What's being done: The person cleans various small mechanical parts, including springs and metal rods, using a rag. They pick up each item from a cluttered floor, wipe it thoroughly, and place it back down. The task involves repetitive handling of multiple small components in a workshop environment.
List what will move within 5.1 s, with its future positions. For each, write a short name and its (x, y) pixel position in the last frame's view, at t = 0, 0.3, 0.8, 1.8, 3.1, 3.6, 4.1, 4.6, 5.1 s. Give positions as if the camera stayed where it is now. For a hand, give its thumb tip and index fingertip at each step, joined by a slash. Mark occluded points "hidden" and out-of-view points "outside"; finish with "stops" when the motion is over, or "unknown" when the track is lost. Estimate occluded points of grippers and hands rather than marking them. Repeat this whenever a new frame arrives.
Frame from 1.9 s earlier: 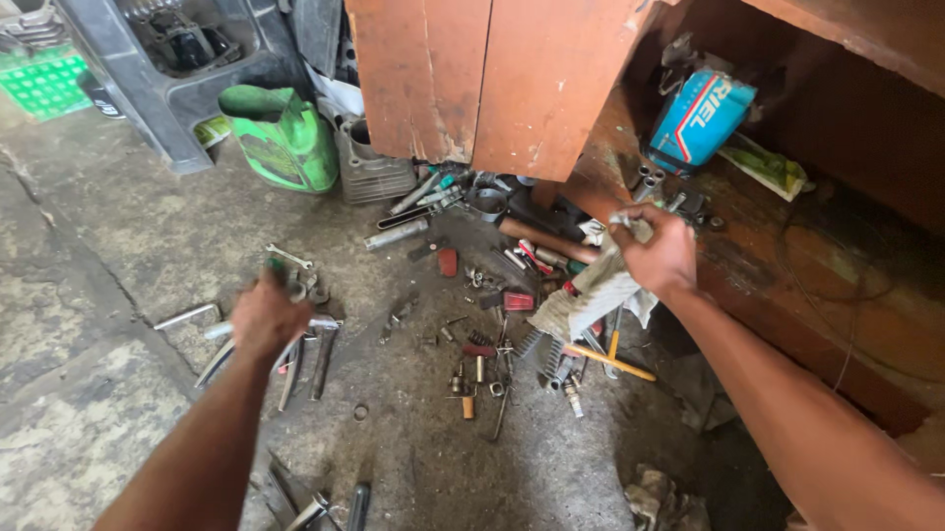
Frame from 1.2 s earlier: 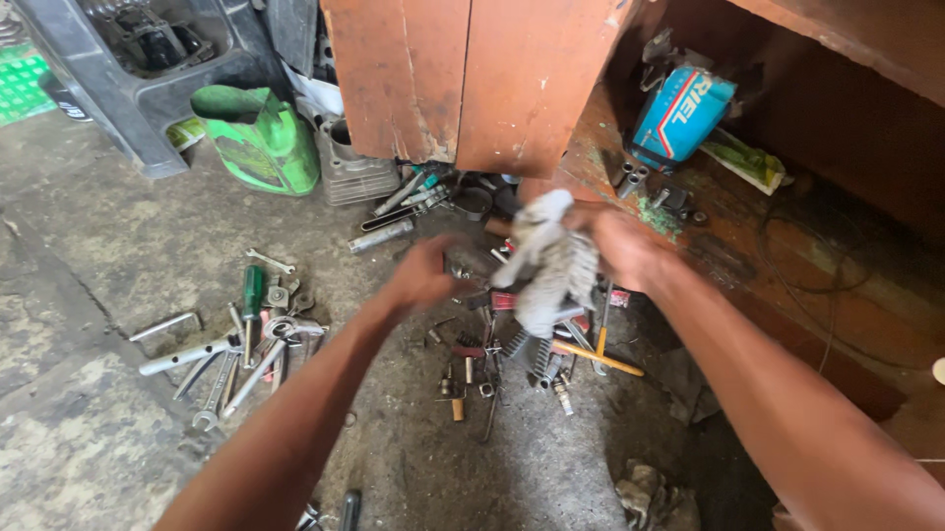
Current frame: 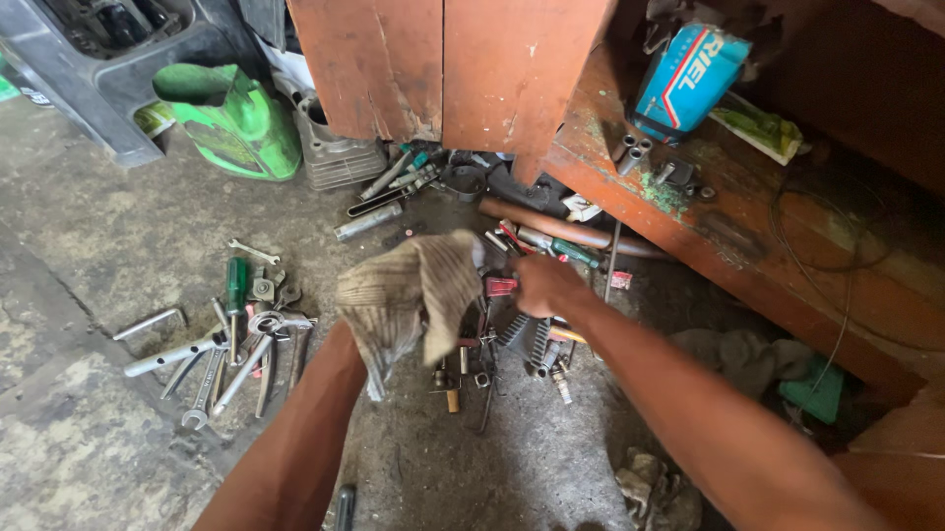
dirty grey-beige rag: (411, 292) (414, 297) (429, 310) (444, 314) (473, 293) (465, 312) (476, 309) (471, 303) (494, 312)
red ribbed plastic piece: (501, 286) hidden hidden hidden hidden (489, 294) (483, 277) hidden hidden
left hand: (439, 265)/(456, 258) (436, 269)/(453, 270) (467, 260)/(482, 272) (476, 258)/(481, 285) (468, 274)/(476, 261) (445, 261)/(473, 275) (459, 278)/(477, 274) (476, 263)/(488, 269) (493, 301)/(491, 277)
right hand: (521, 298)/(508, 272) (514, 303)/(510, 276) (484, 261)/(494, 253) (480, 289)/(476, 297) (512, 277)/(505, 297) (498, 287)/(495, 299) (526, 241)/(512, 251) (485, 254)/(485, 234) (487, 254)/(501, 256)

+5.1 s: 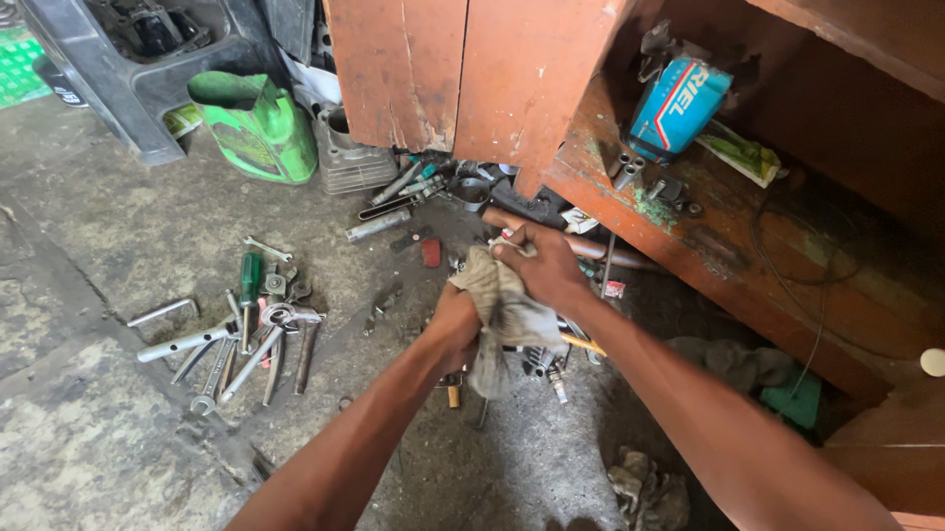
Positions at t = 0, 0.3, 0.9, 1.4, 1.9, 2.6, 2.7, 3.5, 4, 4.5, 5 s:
dirty grey-beige rag: (499, 307) (483, 300) (469, 304) (475, 311) (482, 312) (484, 308) (481, 310) (477, 315) (465, 309) (384, 330) (406, 331)
red ribbed plastic piece: hidden hidden (483, 270) (493, 287) (490, 282) (495, 281) (493, 281) (497, 288) (500, 291) (496, 272) (266, 357)
left hand: (498, 296)/(497, 274) (506, 286)/(505, 268) (465, 257)/(491, 273) (481, 270)/(489, 286) (483, 258)/(503, 282) (480, 274)/(486, 281) (477, 274)/(479, 288) (481, 281)/(483, 289) (473, 280)/(478, 283) (373, 285)/(403, 292) (391, 289)/(423, 300)
right hand: (494, 252)/(507, 255) (506, 250)/(513, 256) (502, 261)/(500, 254) (495, 269)/(500, 265) (506, 268)/(502, 273) (516, 256)/(515, 259) (514, 261)/(513, 262) (513, 273)/(515, 270) (504, 277)/(500, 276) (504, 263)/(504, 262) (440, 284)/(446, 275)

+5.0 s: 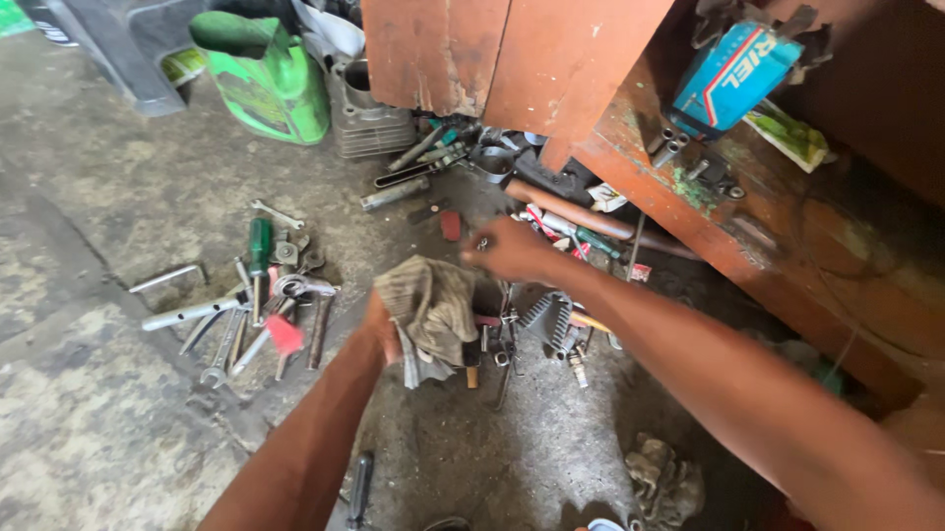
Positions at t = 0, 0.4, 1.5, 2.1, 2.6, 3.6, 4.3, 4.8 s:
dirty grey-beige rag: (428, 310) (424, 281) (529, 276) (515, 281) (500, 284) (498, 292) (497, 309) (491, 298)
dark metal deep socket: (570, 283) (570, 283) hidden hidden hidden (505, 282) (500, 279) (487, 256)
left hand: (413, 265)/(446, 277) (406, 244)/(438, 246) (537, 223)/(566, 243) (502, 236)/(529, 246) (485, 237)/(518, 245) (484, 253)/(493, 249) (491, 263)/(517, 263) (471, 244)/(503, 256)
right hand: (465, 261)/(470, 251) (587, 291)/(589, 267) (535, 302)/(540, 194) (543, 247)/(530, 260) (501, 269)/(510, 253) (504, 262)/(500, 250) (513, 255)/(519, 249) (483, 284)/(498, 252)

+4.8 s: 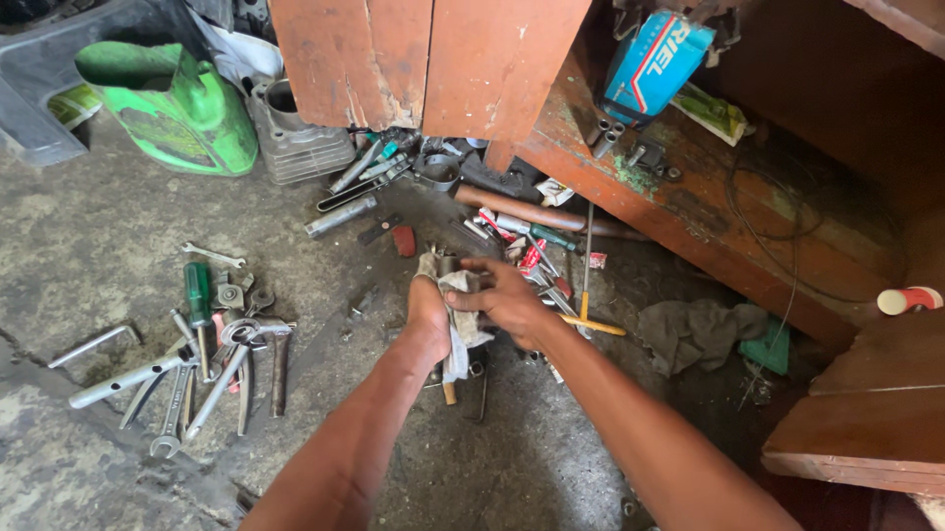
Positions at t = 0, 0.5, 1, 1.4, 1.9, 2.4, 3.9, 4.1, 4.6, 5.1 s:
dirty grey-beige rag: (459, 313) (457, 325) (454, 319) (423, 290) (430, 285) (438, 256) (447, 259) (445, 259) (447, 260) (440, 255)
dark metal deep socket: (449, 270) (448, 286) (475, 299) (524, 258) (498, 248) (480, 265) (482, 280) (483, 272) (499, 257) (539, 263)
left hand: (432, 260)/(465, 269) (434, 274)/(461, 287) (457, 271)/(475, 284) (387, 245)/(434, 250) (433, 268)/(450, 253) (430, 278)/(453, 235) (442, 274)/(460, 239) (445, 274)/(459, 236) (431, 269)/(452, 233) (409, 257)/(438, 225)
right hand: (449, 300)/(460, 265) (479, 314)/(465, 285) (474, 281)/(480, 268) (540, 267)/(539, 239) (519, 255)/(513, 225) (494, 270)/(493, 246) (489, 280)/(484, 257) (496, 260)/(487, 263) (528, 267)/(514, 235) (527, 244)/(523, 245)

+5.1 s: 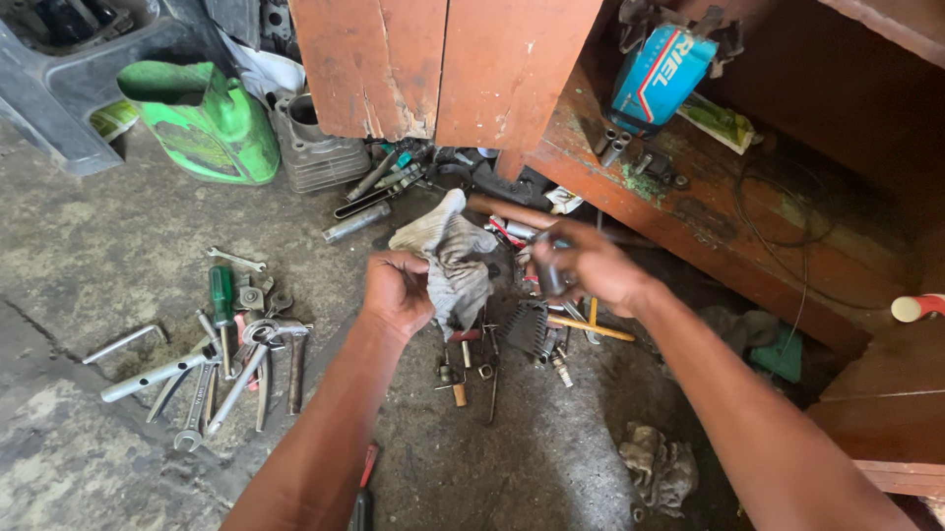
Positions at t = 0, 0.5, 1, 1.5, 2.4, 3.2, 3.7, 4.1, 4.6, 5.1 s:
dirty grey-beige rag: (452, 258) (470, 268) (459, 259) (461, 269) (500, 274) (526, 245) (519, 239) (519, 248) (514, 267) (521, 275)
dark metal deep socket: (548, 265) (497, 285) (483, 287) (487, 291) hidden hidden hidden hidden hidden hidden
finned engine cylinder block: (320, 148) (320, 148) (320, 148) (320, 148) (320, 148) (320, 148) (318, 118) (321, 156) (245, 232) (0, 370)
left hand: (422, 260)/(450, 230) (445, 260)/(473, 233) (429, 236)/(467, 227) (472, 278)/(474, 262) (493, 250)/(510, 253) (355, 198)/(317, 117) (335, 162)/(323, 128) (323, 181)/(321, 168) (240, 233)/(227, 237) (44, 335)/(21, 338)
right hand: (536, 248)/(532, 249) (502, 276)/(502, 276) (497, 296)/(497, 283) (496, 284)/(495, 276) (503, 281)/(496, 237) (512, 213)/(497, 205) (513, 212)/(499, 205) (517, 229)/(499, 222) (512, 241)/(486, 229) (518, 253)/(499, 246)

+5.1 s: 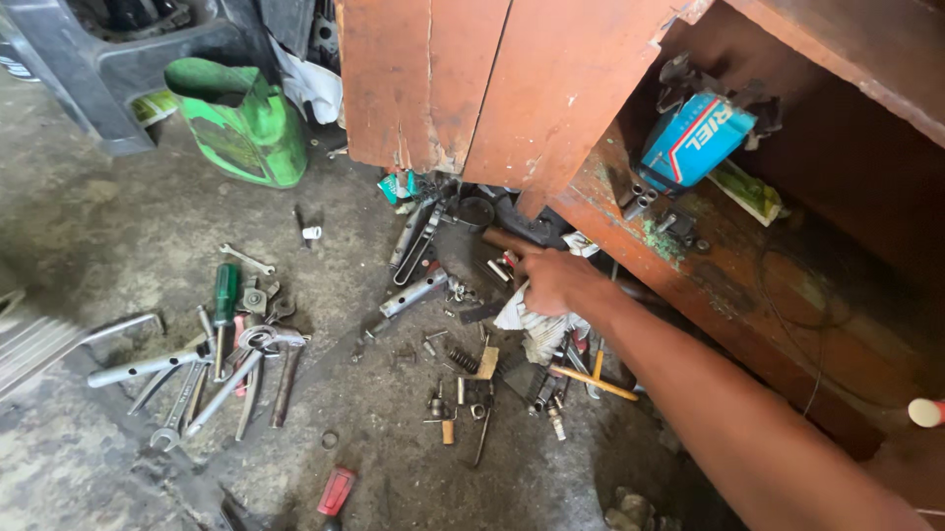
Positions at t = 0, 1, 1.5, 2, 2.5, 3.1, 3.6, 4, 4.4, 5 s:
dirty grey-beige rag: (537, 320) (540, 339) (585, 303) (566, 294) (587, 330) (533, 322) (573, 327) (606, 305) (588, 355) (534, 373)
silver tubular socket wrench: (413, 292) (435, 279) (484, 270) (536, 257) (554, 263) (544, 278) (536, 290) (531, 298) (579, 272) (545, 283)
left hand: (71, 312)/(49, 311) (405, 305)/(405, 291) (465, 264)/(446, 281) (531, 253)/(527, 270) (527, 267)/(558, 253) (496, 340)/(496, 312) (569, 318)/(549, 330) (548, 253)/(546, 283) (572, 247)/(588, 269) (516, 266)/(515, 275)
right hand: (538, 298)/(519, 288) (536, 321)/(537, 305) (602, 261)/(604, 245) (548, 285)/(538, 242) (548, 292)/(530, 256) (543, 330)/(537, 303) (575, 310)/(549, 282) (626, 255)/(614, 275) (569, 285)/(568, 264) (559, 391)/(543, 362)

